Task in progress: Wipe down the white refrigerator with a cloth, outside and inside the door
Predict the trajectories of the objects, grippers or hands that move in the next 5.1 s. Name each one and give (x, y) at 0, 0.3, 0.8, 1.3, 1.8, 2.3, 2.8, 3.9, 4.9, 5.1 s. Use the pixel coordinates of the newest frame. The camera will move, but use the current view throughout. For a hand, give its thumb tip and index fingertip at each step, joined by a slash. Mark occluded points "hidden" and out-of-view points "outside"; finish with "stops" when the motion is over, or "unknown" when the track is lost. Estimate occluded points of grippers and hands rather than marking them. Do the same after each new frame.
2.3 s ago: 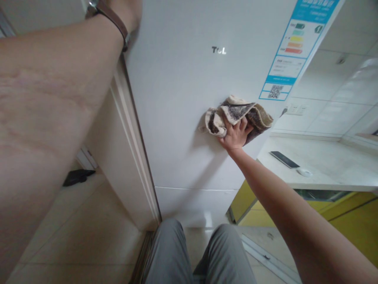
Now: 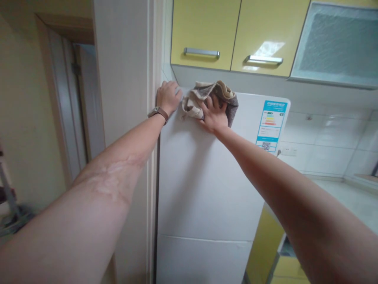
brown and cream cloth: (211, 101) (205, 107) (189, 126) (173, 153) (169, 231) (190, 181) (203, 98) (285, 112) (230, 145) (233, 152)
left hand: (184, 87)/(181, 92) (184, 89)/(183, 93) (181, 90)/(181, 92) (180, 90)/(179, 91) (178, 89)/(179, 92) (183, 88)/(180, 89) (174, 85)/(178, 88) (180, 90)/(178, 91) stops
right hand: (196, 119)/(198, 99) (192, 126)/(191, 107) (180, 145)/(174, 130) (165, 170)/(158, 157) (169, 242)/(163, 241) (188, 192)/(178, 190) (192, 114)/(188, 98) (261, 112)/(275, 99) (222, 158)/(219, 146) (225, 162)/(222, 151)

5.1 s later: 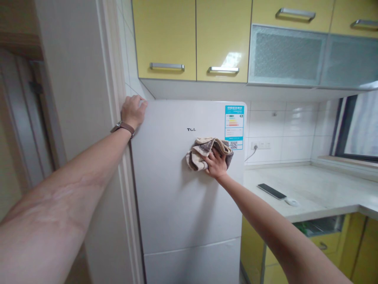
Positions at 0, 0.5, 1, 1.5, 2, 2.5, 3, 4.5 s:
brown and cream cloth: (210, 154) (239, 155) (242, 174) (240, 208) (219, 232) (218, 109) (205, 113) (201, 158)
right hand: (204, 165)/(200, 154) (225, 160)/(230, 149) (229, 181)/(232, 169) (232, 218)/(229, 206) (220, 238)/(215, 233) (204, 125)/(206, 107) (192, 128)/(193, 111) (194, 173)/(192, 161)

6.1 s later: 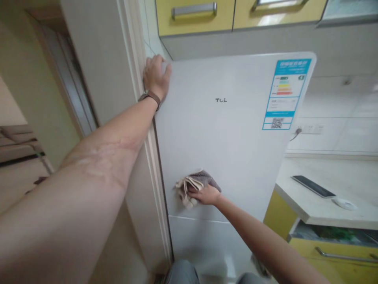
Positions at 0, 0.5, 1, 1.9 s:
brown and cream cloth: (196, 186) (206, 82) (180, 105) (205, 213)
left hand: (169, 65)/(169, 66) (169, 53)/(175, 69) (164, 57)/(171, 65) (167, 63)/(167, 61)
right hand: (196, 198)/(187, 195) (194, 107)/(193, 85) (171, 128)/(167, 110) (203, 222)/(198, 216)

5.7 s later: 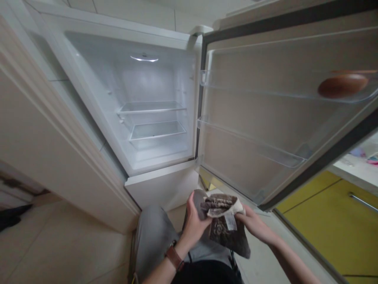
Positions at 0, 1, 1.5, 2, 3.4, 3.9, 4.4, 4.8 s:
brown and cream cloth: (224, 219) (179, 170) (190, 162) (199, 154) (205, 170) (203, 167) (213, 177) (219, 182)
white upper refrigerator door: (272, 118) (263, 119) (262, 117) (261, 117) (259, 117) stops
left hand: (211, 215)/(195, 193) (182, 168)/(180, 168) unknown
right hand: (234, 215)/(225, 208) (241, 196)/(244, 192) (239, 195)/(243, 198) (239, 195)/(242, 198) (235, 197)/(238, 201) (235, 198)/(238, 202) (238, 196)/(238, 201) (276, 182)/(308, 177)

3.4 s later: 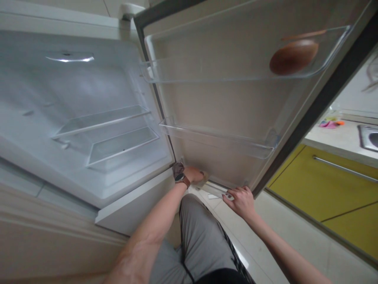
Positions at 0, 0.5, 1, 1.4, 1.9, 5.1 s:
brown and cream cloth: (189, 174) (185, 171) (198, 179) (205, 182) (188, 171) (189, 174)
left hand: (203, 175)/(200, 177) (194, 173)/(190, 174) (214, 183)/(210, 183) (221, 185)/(215, 185) (195, 173)/(192, 175) (200, 176)/(193, 177)
right hand: (223, 193)/(227, 196) (223, 194)/(228, 197) (226, 192)/(227, 196) (256, 170)/(283, 158) (252, 168)/(281, 156) (250, 170)/(278, 161)

